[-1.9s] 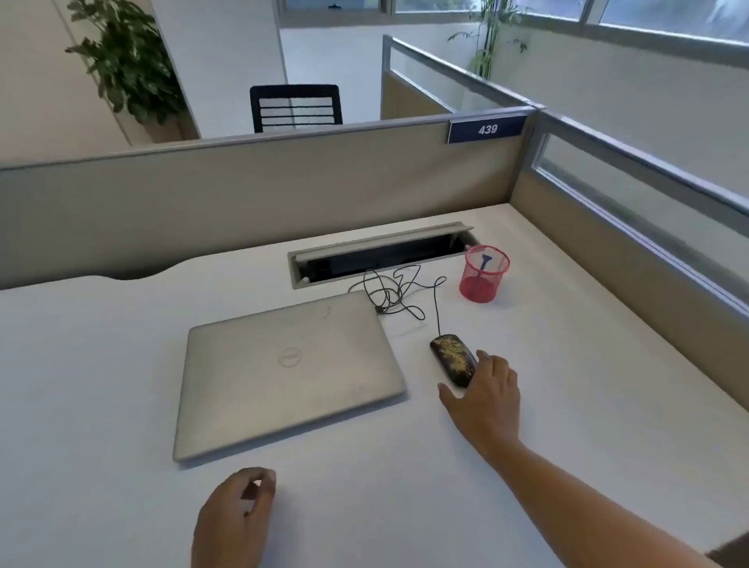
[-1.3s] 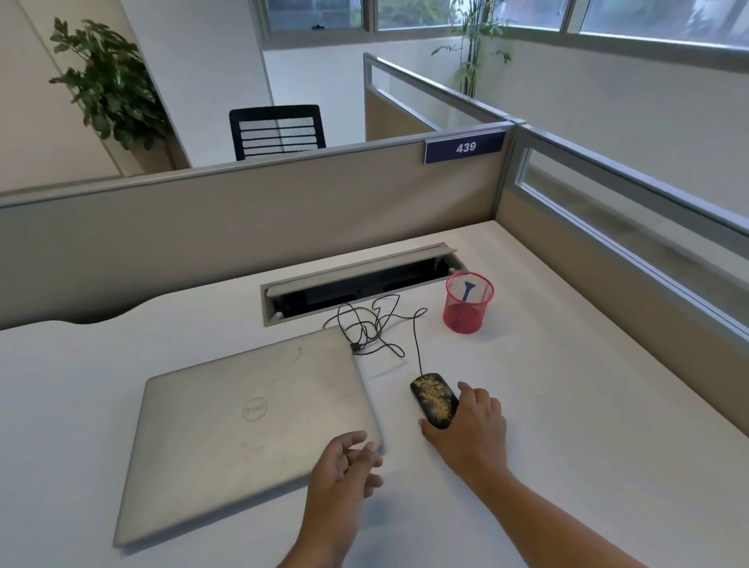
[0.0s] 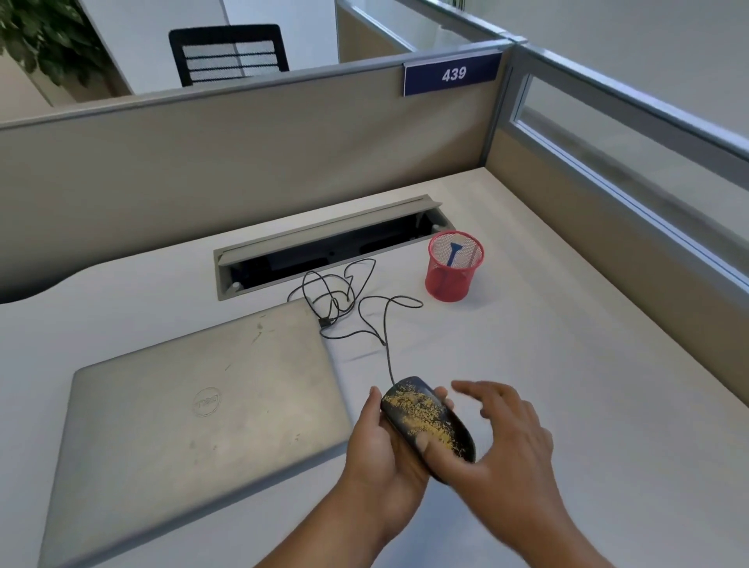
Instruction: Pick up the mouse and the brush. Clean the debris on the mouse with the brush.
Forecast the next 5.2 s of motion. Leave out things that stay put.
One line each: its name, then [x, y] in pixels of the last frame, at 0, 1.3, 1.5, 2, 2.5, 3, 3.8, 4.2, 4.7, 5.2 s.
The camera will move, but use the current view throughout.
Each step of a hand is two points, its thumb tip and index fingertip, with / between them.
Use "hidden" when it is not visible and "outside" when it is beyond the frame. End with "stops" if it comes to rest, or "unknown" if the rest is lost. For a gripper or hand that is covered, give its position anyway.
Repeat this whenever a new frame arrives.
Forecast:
black wired computer mouse: [426, 424] [413, 432] [412, 437] [414, 528] outside outside outside outside outside outside
small blue brush with white bristles: [452, 258] [456, 239] [456, 235] [603, 527] outside hidden hidden hidden hidden hidden
left hand: [379, 387]/[443, 398] [368, 391]/[417, 398] [363, 391]/[421, 400] [354, 454]/[424, 467] outside outside outside outside outside outside
right hand: [418, 445]/[440, 386] [432, 265]/[435, 261] [452, 240]/[452, 221] [569, 526]/[562, 500] outside unknown

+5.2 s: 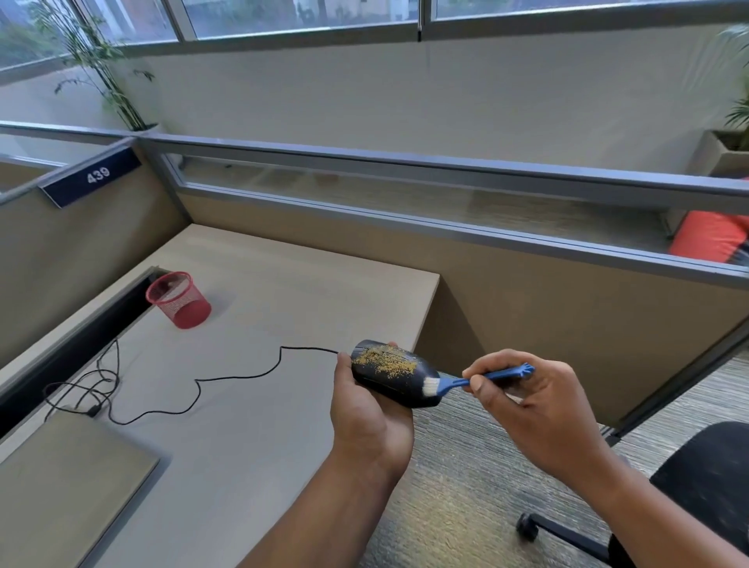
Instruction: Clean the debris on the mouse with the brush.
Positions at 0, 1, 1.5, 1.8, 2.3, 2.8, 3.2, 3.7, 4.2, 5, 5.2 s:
black wired computer mouse: [396, 374] [399, 373] [402, 369] [406, 371] [399, 369] [402, 375] [414, 378] [404, 374] [400, 371] stops
small blue brush with white bristles: [477, 378] [474, 355] [476, 340] [467, 330] [504, 353] [491, 364] [475, 362] [474, 347] [442, 345] [479, 338] [503, 358]
left hand: [344, 355]/[389, 341] [345, 354]/[392, 341] [347, 350]/[391, 337] [353, 352]/[397, 342] [344, 354]/[388, 337] [347, 358]/[391, 343] [358, 357]/[403, 346] [349, 356]/[392, 342] [343, 352]/[386, 340] stops
right hand: [469, 379]/[463, 378] [466, 356]/[458, 350] [470, 335]/[465, 337] [466, 324]/[460, 329] [499, 342]/[493, 352] [484, 357]/[481, 364] [470, 359]/[465, 365] [468, 340]/[460, 347] [437, 339]/[431, 350] [478, 332]/[469, 340] [499, 349]/[491, 358]

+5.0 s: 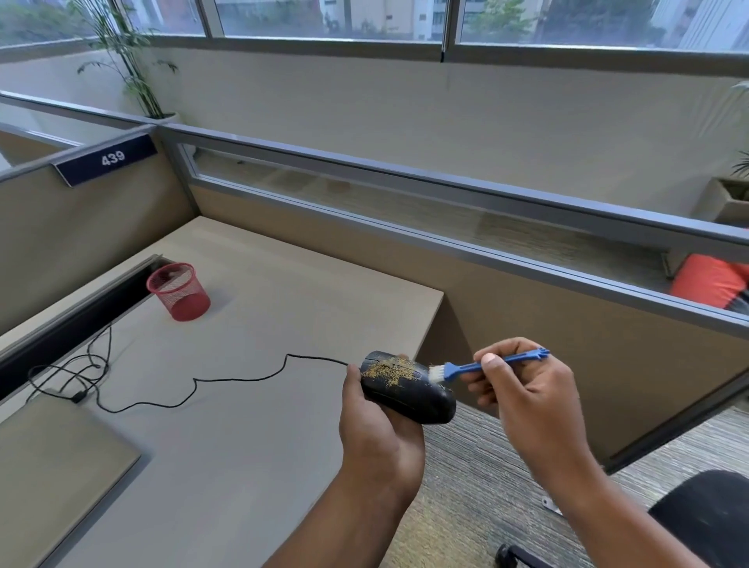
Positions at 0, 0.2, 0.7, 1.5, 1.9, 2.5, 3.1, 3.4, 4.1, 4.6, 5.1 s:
black wired computer mouse: [407, 386] [403, 386] [402, 395] [406, 397] [407, 398] [405, 399] [397, 403] [389, 400] [389, 403] [389, 406] [384, 396]
small blue brush with white bristles: [487, 363] [508, 386] [504, 384] [485, 360] [498, 370] [456, 375] [464, 382] [439, 390] [452, 358] [463, 357] [441, 381]
left hand: [352, 366]/[395, 354] [349, 367]/[391, 353] [350, 374]/[390, 362] [352, 374]/[398, 362] [353, 376]/[400, 365] [350, 376]/[396, 366] [344, 380]/[387, 371] [336, 376]/[381, 367] [332, 380]/[376, 369] [331, 383]/[378, 369] [327, 379]/[374, 364]
right hand: [486, 357]/[476, 365] [504, 376]/[496, 384] [503, 375]/[495, 383] [483, 343]/[474, 361] [495, 357]/[486, 370] [451, 364]/[447, 378] [457, 370]/[453, 389] [436, 381]/[429, 395] [451, 359]/[427, 359] [467, 351]/[443, 362] [444, 383]/[425, 395]

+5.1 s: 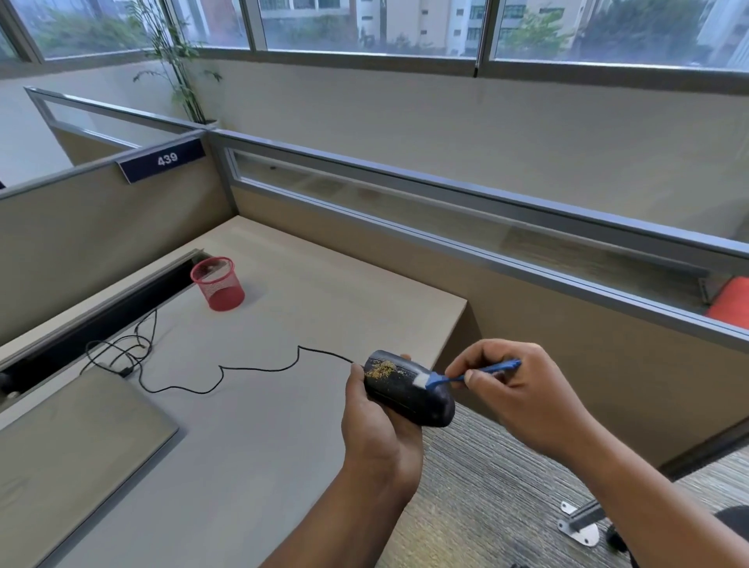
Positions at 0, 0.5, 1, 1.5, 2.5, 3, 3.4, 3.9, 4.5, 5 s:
black wired computer mouse: [408, 389] [410, 385] [406, 386] [404, 383] [411, 392] [407, 394] [414, 407] [406, 401] [402, 388] [403, 391]
small blue brush with white bristles: [466, 375] [471, 365] [464, 373] [453, 386] [485, 381] [497, 415] [435, 377] [426, 379] [481, 390] [460, 379]
left hand: [357, 367]/[400, 359] [359, 362]/[401, 356] [358, 361]/[403, 357] [358, 358]/[399, 351] [359, 369]/[403, 357] [355, 374]/[399, 363] [367, 373]/[413, 370] [364, 367]/[407, 367] [353, 361]/[395, 357] [354, 363]/[398, 361]
right hand: [468, 377]/[450, 385] [467, 367]/[452, 373] [459, 377]/[444, 377] [450, 397]/[434, 394] [479, 381]/[467, 376] [489, 413]/[483, 420] [434, 382]/[417, 375] [424, 387]/[410, 386] [475, 394]/[463, 394] [459, 384]/[438, 384]

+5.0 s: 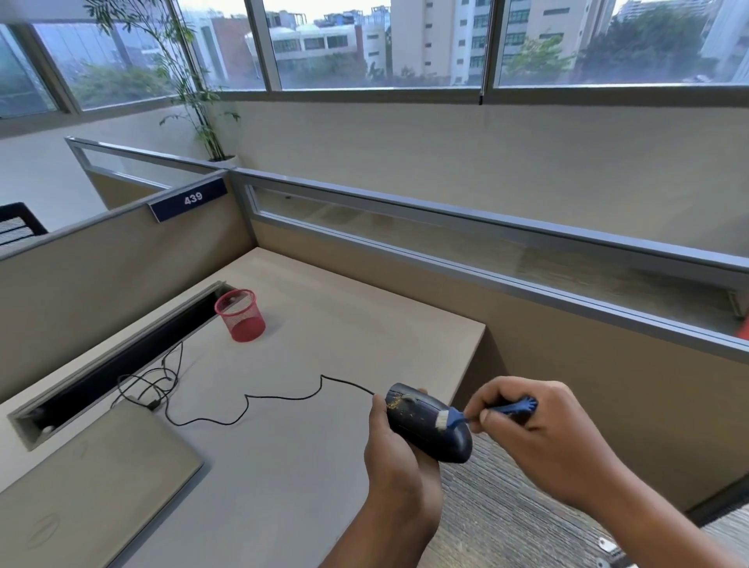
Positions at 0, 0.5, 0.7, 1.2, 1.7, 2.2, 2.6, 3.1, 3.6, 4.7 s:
black wired computer mouse: [427, 423] [427, 425] [438, 431] [434, 428] [434, 426] [413, 405] [415, 408] [417, 410] [427, 408] [415, 408]
small blue brush with white bristles: [486, 412] [493, 400] [449, 392] [439, 386] [448, 393] [487, 404] [494, 410] [452, 401] [471, 356] [439, 389]
left hand: [377, 395]/[420, 392] [376, 398]/[419, 392] [387, 397]/[428, 390] [388, 392]/[428, 387] [387, 392]/[428, 390] [361, 387]/[392, 375] [367, 386]/[398, 377] [371, 379]/[418, 376] [376, 382]/[420, 376] [365, 381]/[411, 376]
right hand: [485, 418]/[464, 418] [493, 407]/[474, 402] [451, 395]/[438, 395] [433, 386]/[428, 395] [447, 390]/[438, 399] [484, 400]/[471, 401] [489, 404]/[477, 407] [462, 410]/[437, 411] [472, 364]/[455, 364] [445, 399]/[428, 402]

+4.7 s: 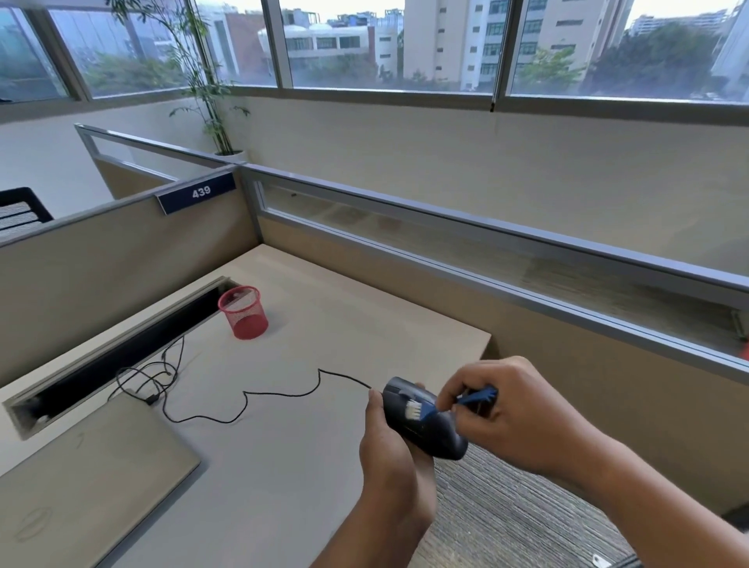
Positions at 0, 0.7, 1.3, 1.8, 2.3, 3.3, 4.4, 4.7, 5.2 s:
black wired computer mouse: [423, 419] [423, 426] [423, 418] [405, 414] [404, 416] [426, 421] stops
small blue brush with white bristles: [452, 403] [482, 366] [477, 384] [482, 411] [499, 412] [473, 395] [459, 396] [466, 430] [468, 397]
left hand: [373, 389]/[419, 386] [368, 397]/[414, 387] [367, 395]/[408, 383] [350, 397]/[391, 380] [351, 396]/[389, 381] [375, 395]/[416, 388] [376, 391]/[416, 389] [372, 393]/[416, 392] [372, 391]/[407, 384]
right hand: [458, 414]/[439, 415] [479, 370]/[465, 373] [476, 386]/[463, 391] [482, 419]/[466, 421] [497, 418]/[484, 420] [465, 393]/[462, 407] [458, 404]/[442, 399] [463, 436]/[449, 426] [464, 403]/[447, 403]

